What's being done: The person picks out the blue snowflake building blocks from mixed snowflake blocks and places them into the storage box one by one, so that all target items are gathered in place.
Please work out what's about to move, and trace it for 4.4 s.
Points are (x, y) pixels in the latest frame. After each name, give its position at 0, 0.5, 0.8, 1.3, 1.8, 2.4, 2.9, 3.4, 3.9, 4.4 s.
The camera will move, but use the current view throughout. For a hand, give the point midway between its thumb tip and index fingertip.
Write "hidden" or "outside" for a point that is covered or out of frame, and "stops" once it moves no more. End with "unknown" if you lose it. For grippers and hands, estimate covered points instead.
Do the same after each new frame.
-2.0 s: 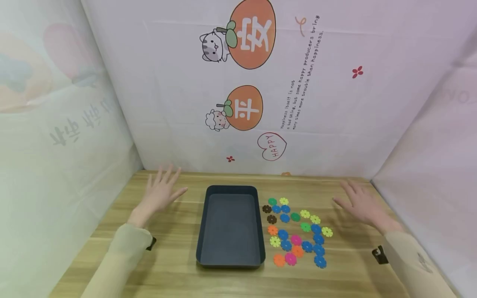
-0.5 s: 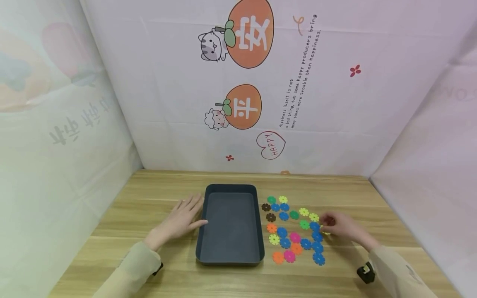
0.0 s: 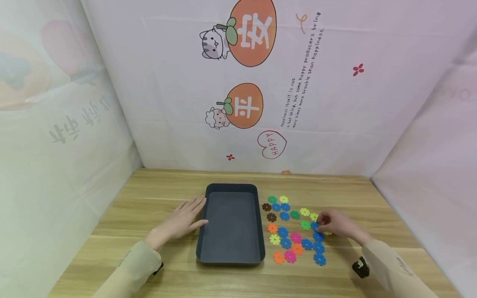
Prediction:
blue snowflake block: (315, 226) (315, 225) (315, 225) (314, 225) (315, 225) (315, 226) (314, 226) (299, 218) (271, 212) (245, 218)
right hand: (322, 228) (322, 227) (322, 226) (321, 227) (321, 227) (320, 228) (320, 225) (305, 215) (279, 210) (254, 215)

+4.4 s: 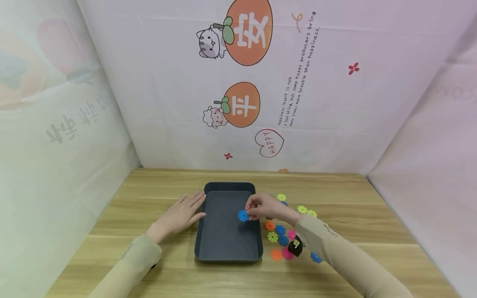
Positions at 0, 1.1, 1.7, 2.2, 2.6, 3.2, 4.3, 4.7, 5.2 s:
blue snowflake block: (243, 216) (215, 240) stops
right hand: (252, 213) (224, 237) (223, 241) (233, 232) (255, 219) (294, 218) (322, 235) stops

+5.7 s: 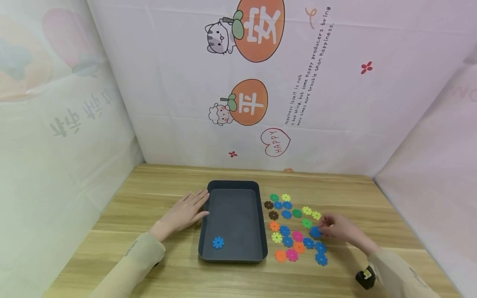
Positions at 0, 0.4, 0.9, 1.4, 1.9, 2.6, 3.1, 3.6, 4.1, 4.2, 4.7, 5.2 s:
blue snowflake block: (315, 233) (298, 218) (272, 208) (247, 212) (229, 221) (219, 230) stops
right hand: (324, 229) (306, 217) (280, 206) (255, 209) (236, 218) (226, 226) (225, 226) (226, 227) (229, 226) (230, 225) (257, 211) (300, 222)

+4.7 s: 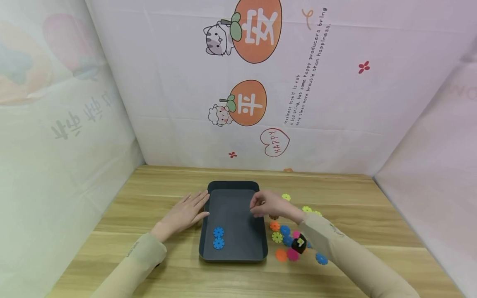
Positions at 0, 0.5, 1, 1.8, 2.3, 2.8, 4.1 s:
blue snowflake block: hidden (321, 247) (321, 247) (319, 247) (318, 246) (318, 245) (260, 214)
right hand: (256, 211) (299, 221) (324, 241) (327, 249) (325, 248) (326, 245) (269, 211)

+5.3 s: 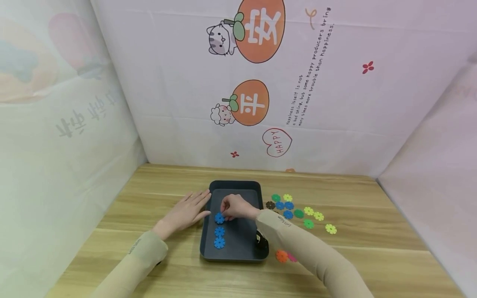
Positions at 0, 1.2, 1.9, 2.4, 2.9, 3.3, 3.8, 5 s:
right hand: (226, 215) (227, 218) (234, 215) (263, 215) (305, 238) (327, 254) (329, 261) (327, 253)

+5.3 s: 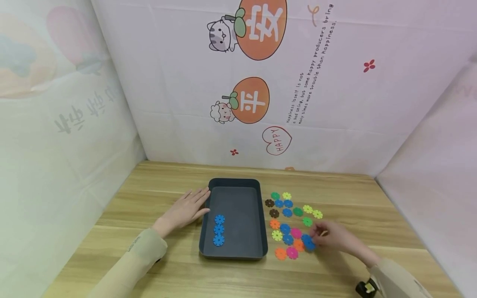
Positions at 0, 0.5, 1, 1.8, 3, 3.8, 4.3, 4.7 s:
blue snowflake block: (309, 244) (285, 220) (256, 208) (225, 207) (221, 210) stops
right hand: (316, 240) (292, 217) (264, 205) (232, 205) (229, 208) (228, 208) (235, 202) (264, 190)

